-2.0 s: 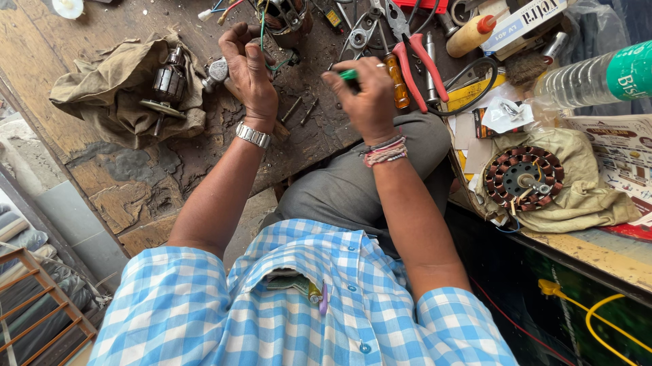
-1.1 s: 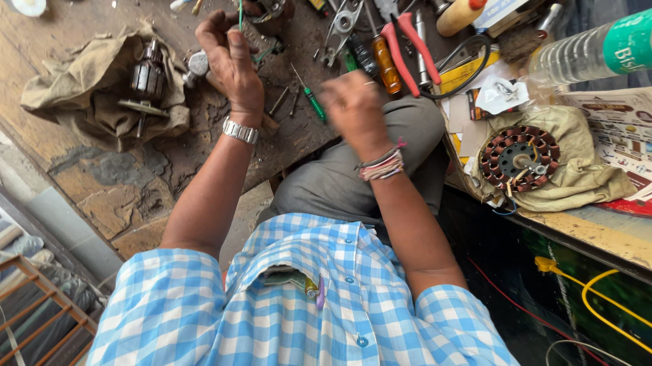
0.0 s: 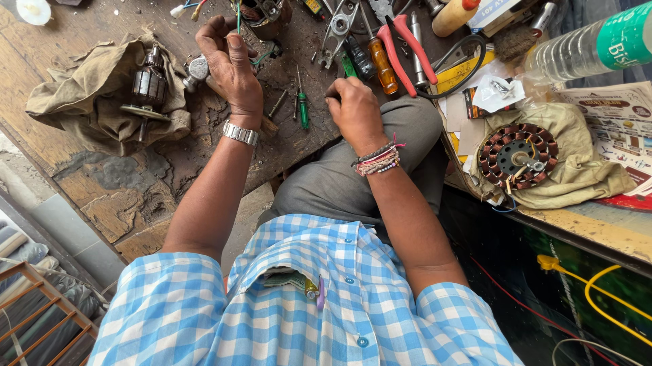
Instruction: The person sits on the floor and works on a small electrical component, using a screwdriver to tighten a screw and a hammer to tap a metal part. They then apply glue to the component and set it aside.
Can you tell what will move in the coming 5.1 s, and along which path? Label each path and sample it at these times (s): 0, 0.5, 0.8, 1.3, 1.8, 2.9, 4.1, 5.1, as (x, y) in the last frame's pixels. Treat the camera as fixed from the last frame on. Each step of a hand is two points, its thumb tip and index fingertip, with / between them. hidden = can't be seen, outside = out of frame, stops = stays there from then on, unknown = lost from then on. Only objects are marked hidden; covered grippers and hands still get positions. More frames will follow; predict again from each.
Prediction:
silver metal bearing bracket: (340, 25) (340, 25) (340, 25) (334, 19) (361, 21) (335, 37) (296, 48) (302, 62)
green wire with end piece: (239, 20) (235, 18) (236, 15) (237, 16) (219, 40) stops
left hand: (234, 40)/(221, 18) (233, 38)/(221, 17) (236, 37)/(224, 26) (267, 45)/(250, 37) (314, 65)/(298, 32) (323, 69)/(308, 42) (286, 74)/(276, 52) (290, 79)/(278, 50)
right hand: (328, 98)/(332, 94) (326, 98)/(329, 93) (342, 50)/(352, 53) (333, 35)/(342, 40) (357, 36)/(349, 38) (337, 51)/(333, 38) (323, 87)/(322, 77) (317, 63)/(317, 57)

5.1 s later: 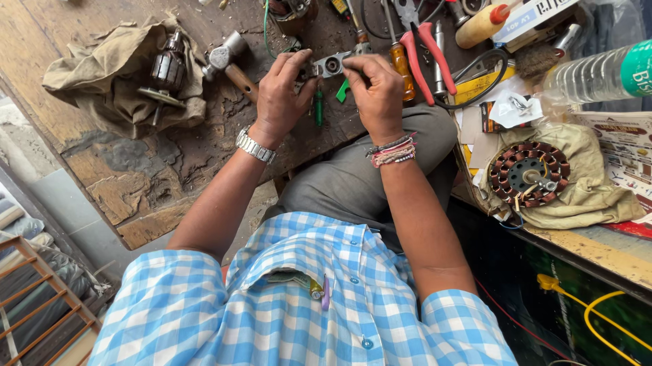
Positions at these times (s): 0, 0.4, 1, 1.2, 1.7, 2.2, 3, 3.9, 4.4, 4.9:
silver metal bearing bracket: (332, 65) (332, 68) (330, 72) (330, 73) (324, 74) (323, 77) (329, 74) (331, 71) (331, 68) (320, 56)
left hand: (316, 80)/(309, 50) (318, 84)/(311, 55) (321, 87)/(312, 58) (321, 88)/(312, 60) (319, 87)/(311, 61) (315, 88)/(310, 62) (311, 83)/(306, 61) (315, 83)/(307, 63) (314, 79)/(304, 61) (298, 56)/(289, 44)
right hand: (346, 67)/(347, 62) (344, 63)/(347, 58) (333, 67)/(337, 66) (331, 68)/(335, 66) (327, 77)/(331, 74) (334, 80)/(333, 80) (354, 87)/(324, 83) (376, 62)/(370, 50) (379, 63)/(373, 53) (369, 69)/(364, 59)

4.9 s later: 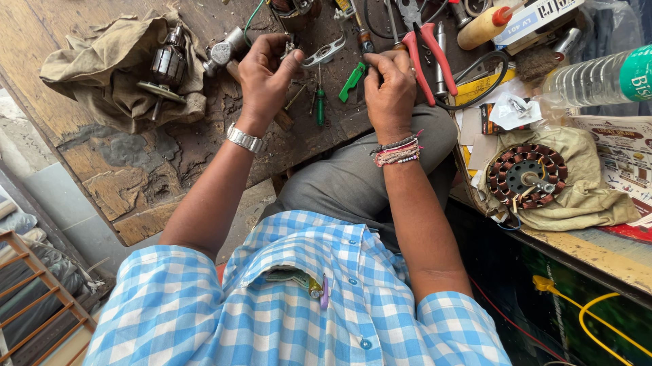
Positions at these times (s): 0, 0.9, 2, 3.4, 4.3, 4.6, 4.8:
silver metal bearing bracket: (323, 52) (310, 43) (332, 70) stops
red-handled pliers: (424, 45) (424, 45) (424, 45) (446, 48) (425, 16) (420, 20) (422, 41)
flat green plastic cutter: (352, 81) (372, 65) (391, 41) hidden (402, 47) stops
black-handled screwdriver: (366, 44) (377, 47) (372, 44) (362, 66) stops
left hand: (301, 51)/(292, 39) (279, 38)/(282, 34) (315, 73)/(306, 58) stops
right hand: (371, 67)/(367, 56) (375, 79)/(368, 77) (374, 77)/(381, 64) (396, 32)/outside (406, 32)/(417, 8) (402, 48)/(399, 45) (429, 40)/(409, 15)

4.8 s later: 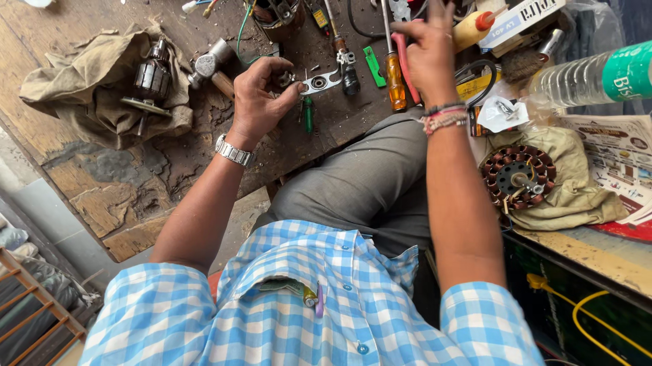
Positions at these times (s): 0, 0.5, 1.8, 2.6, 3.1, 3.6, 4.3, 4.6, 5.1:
silver metal bearing bracket: (320, 82) (314, 79) (320, 81) (359, 40) (339, 54) (323, 73) (290, 42) stops
left hand: (300, 84)/(289, 66) (295, 82)/(284, 63) (287, 57)/(288, 50) (299, 70)/(299, 68) (296, 76)/(298, 83) (317, 97)/(306, 52) (268, 55)/(276, 40) stops
right hand: (414, 44)/(393, 20) (418, 56)/(410, 42) (344, 88)/(342, 70) (360, 71)/(380, 36) (355, 89)/(361, 53) (347, 102)/(343, 68) (402, 56)/(400, 45) (370, 86)/(353, 66) (360, 116)/(345, 91)

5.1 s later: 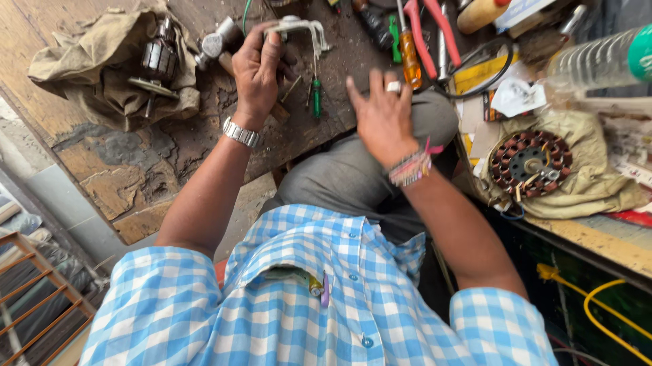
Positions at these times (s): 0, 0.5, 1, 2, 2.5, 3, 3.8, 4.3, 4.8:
small green screwdriver: (316, 90) (316, 90) (316, 90) (316, 90) (313, 96) (363, 64) (338, 62) (359, 45) (384, 2)
silver metal bearing bracket: (295, 24) (324, 42) (326, 50) (324, 48) (315, 38) (320, 46) (322, 48) (321, 50) (330, 49)
left hand: (274, 39)/(284, 25) (309, 49)/(294, 27) (308, 51)/(304, 44) (307, 51)/(305, 45) (290, 40)/(292, 36) (295, 37)/(292, 38) (297, 41)/(294, 50) (298, 43)/(296, 47) (305, 46)/(302, 51)
right hand: (367, 106)/(352, 80) (346, 75)/(352, 45) (356, 60)/(352, 40) (345, 60)/(322, 51) (317, 118)/(308, 115) (354, 66)/(365, 49) (333, 66)/(339, 59) (359, 53)/(365, 46) (441, 31)/(446, 33)

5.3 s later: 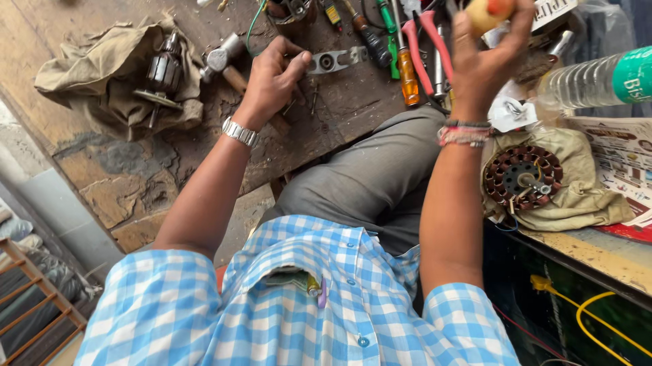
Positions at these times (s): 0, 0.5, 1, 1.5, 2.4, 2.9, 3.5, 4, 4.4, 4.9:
squeeze bottle with red cap: (489, 12) (376, 69) (363, 71) (359, 73) (358, 78) (357, 78) (365, 74) stops
right hand: (460, 13)/outside (355, 79)/(388, 53) (342, 82)/(371, 55) (338, 86)/(366, 59) (339, 90)/(366, 63) (338, 91)/(365, 61) (343, 86)/(374, 58) stops

